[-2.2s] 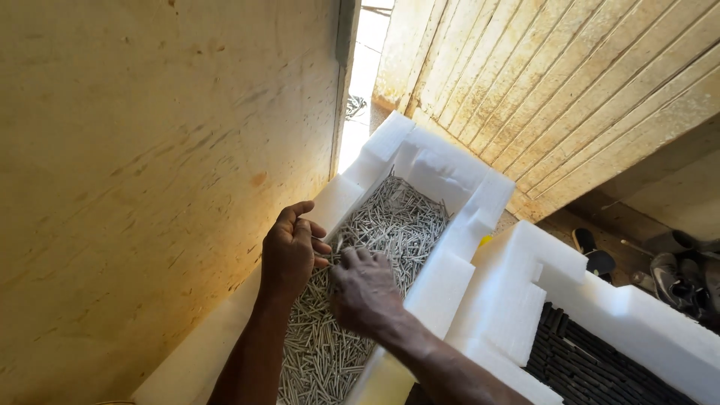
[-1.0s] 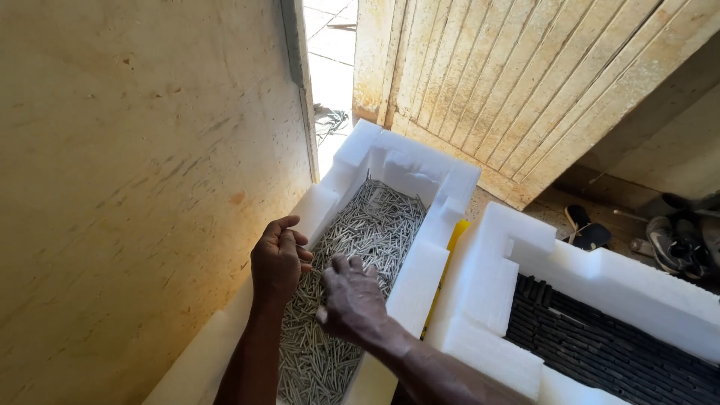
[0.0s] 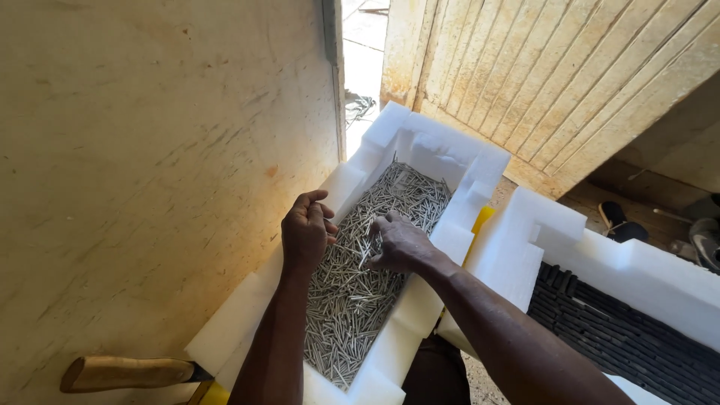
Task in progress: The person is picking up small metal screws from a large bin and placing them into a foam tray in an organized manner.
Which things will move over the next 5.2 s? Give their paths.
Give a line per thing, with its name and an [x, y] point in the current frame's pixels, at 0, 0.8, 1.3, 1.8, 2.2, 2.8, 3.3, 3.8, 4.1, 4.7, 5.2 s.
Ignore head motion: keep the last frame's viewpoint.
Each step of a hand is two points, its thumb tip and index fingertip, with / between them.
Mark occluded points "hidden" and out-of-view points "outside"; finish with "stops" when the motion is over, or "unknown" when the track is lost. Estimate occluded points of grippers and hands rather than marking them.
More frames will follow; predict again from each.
small bunch of silver screws: hidden [373, 228] [363, 234] [363, 237] [365, 241] [367, 248] [372, 247] [370, 255] [372, 257] [473, 273] [587, 297]
left hand: [315, 208]/[326, 196] [363, 257]/[373, 223] [359, 241]/[353, 236] [347, 249]/[355, 249] [366, 250]/[368, 247] [360, 248]/[366, 248] [368, 253]/[371, 251] [366, 256]/[370, 252] [368, 260]/[374, 254] [470, 281]/[471, 277] [580, 300]/[579, 292]
right hand: [370, 264]/[375, 238] [377, 230]/[372, 222] [372, 238]/[366, 222] [378, 234]/[368, 225] [370, 234]/[365, 223] [372, 240]/[368, 231] [378, 235]/[370, 228] [377, 245]/[366, 239] [370, 257]/[364, 248] [486, 281]/[484, 270] [601, 289]/[590, 280]

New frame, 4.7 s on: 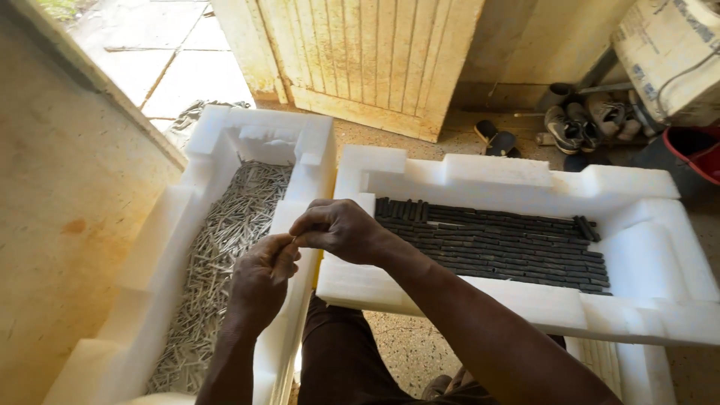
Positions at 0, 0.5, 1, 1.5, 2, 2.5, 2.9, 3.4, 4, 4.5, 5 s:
small bunch of silver screws: [292, 241] [408, 221] [434, 211] [430, 207] [434, 202] stops
left hand: [295, 248]/[301, 244] [399, 226]/[401, 219] [373, 221]/[379, 209] [391, 215]/[393, 212] [432, 205]/[434, 202] [436, 199]/[433, 198] [433, 191]/[429, 190] [429, 189]/[427, 187] [431, 192]/[429, 190] [432, 195]/[429, 194] [434, 201]/[430, 199]
right hand: [299, 244]/[295, 235] [414, 210]/[410, 205] [439, 200]/[439, 202] [436, 197]/[436, 198] [439, 197]/[437, 196] [441, 194]/[438, 191] [442, 197]/[441, 195] [437, 204]/[437, 198] [433, 195]/[432, 196] [442, 195]/[437, 195] [439, 194]/[437, 196]

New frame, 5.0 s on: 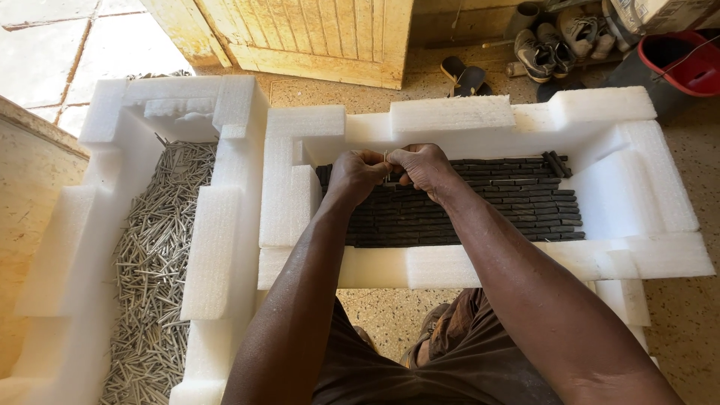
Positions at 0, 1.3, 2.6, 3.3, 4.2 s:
left hand: [390, 168]/[386, 166] [384, 169]/[378, 161] [378, 166]/[375, 159] [380, 167]/[376, 159] [377, 162]/[375, 160]
right hand: [393, 160]/[393, 162] [387, 171]/[404, 176] [392, 171]/[392, 170] [388, 171]/[388, 169] [396, 170]/[406, 172]

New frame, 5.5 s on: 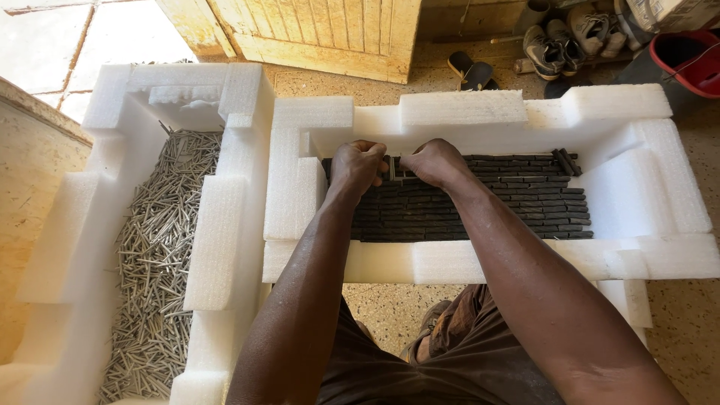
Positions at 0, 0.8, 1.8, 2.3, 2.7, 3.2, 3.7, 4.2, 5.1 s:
left hand: [382, 150]/[380, 151] [380, 150]/[380, 150] [164, 184]/[182, 179] [164, 213]/[175, 217] [153, 208]/[161, 205] [171, 255]/[181, 241] [181, 249]/[182, 240] [190, 208]/[177, 228] [133, 228]/[143, 229]
right hand: [398, 161]/[405, 167] [400, 155]/[408, 159] [409, 143]/[416, 147] [409, 146]/[413, 149] [412, 138]/[416, 141] [411, 141]/[415, 145] stops

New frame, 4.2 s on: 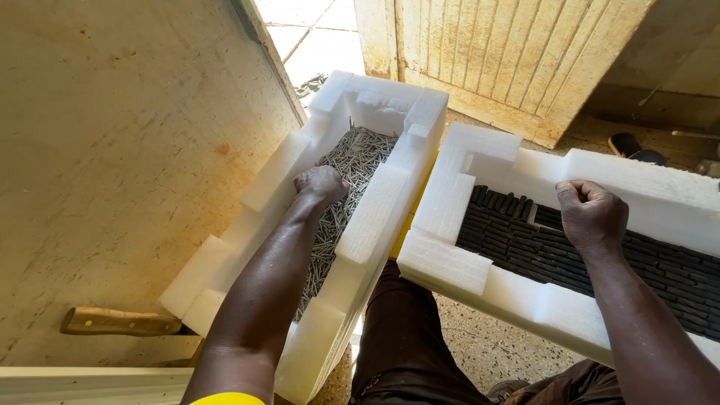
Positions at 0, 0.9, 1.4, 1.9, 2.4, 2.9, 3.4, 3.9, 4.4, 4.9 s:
left hand: [344, 187]/[331, 198] [310, 186]/[315, 189] [309, 186]/[318, 183] [333, 236]/[332, 200] [325, 236]/[329, 211] [324, 212]/[324, 201] [312, 187]/[305, 181] [335, 211]/[324, 187] [351, 209]/[332, 190] [351, 199]/[340, 191]

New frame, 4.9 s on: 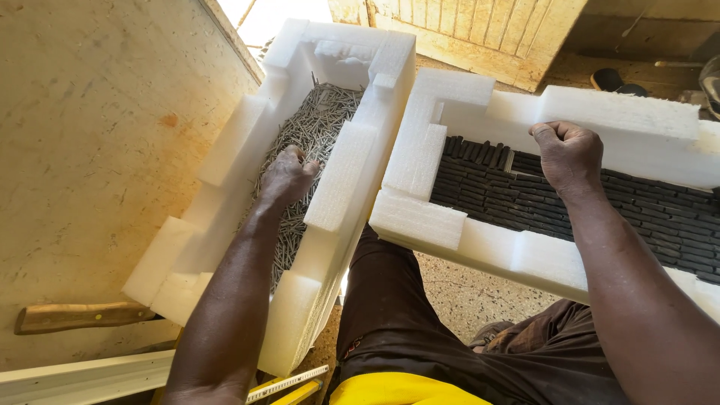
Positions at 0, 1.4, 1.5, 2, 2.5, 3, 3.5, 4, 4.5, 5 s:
handful of silver screws: [304, 164] [502, 140] [511, 142] [506, 145] [498, 126] stops
single silver screw: hidden hidden hidden [499, 186] [492, 185] [520, 153] [515, 160] stops
left hand: [314, 163]/[303, 155] [493, 126]/[493, 123] [502, 135]/[502, 133] [499, 136]/[500, 135] [490, 120]/[493, 118] stops
right hand: [538, 128]/[535, 139] [567, 98]/[516, 112] [564, 100]/[514, 109] [543, 115]/[519, 122] [497, 194]/[509, 196] [524, 165]/[532, 177] [522, 156]/[531, 173] [515, 165]/[523, 168] [517, 162]/[523, 164] [525, 152]/[523, 168]

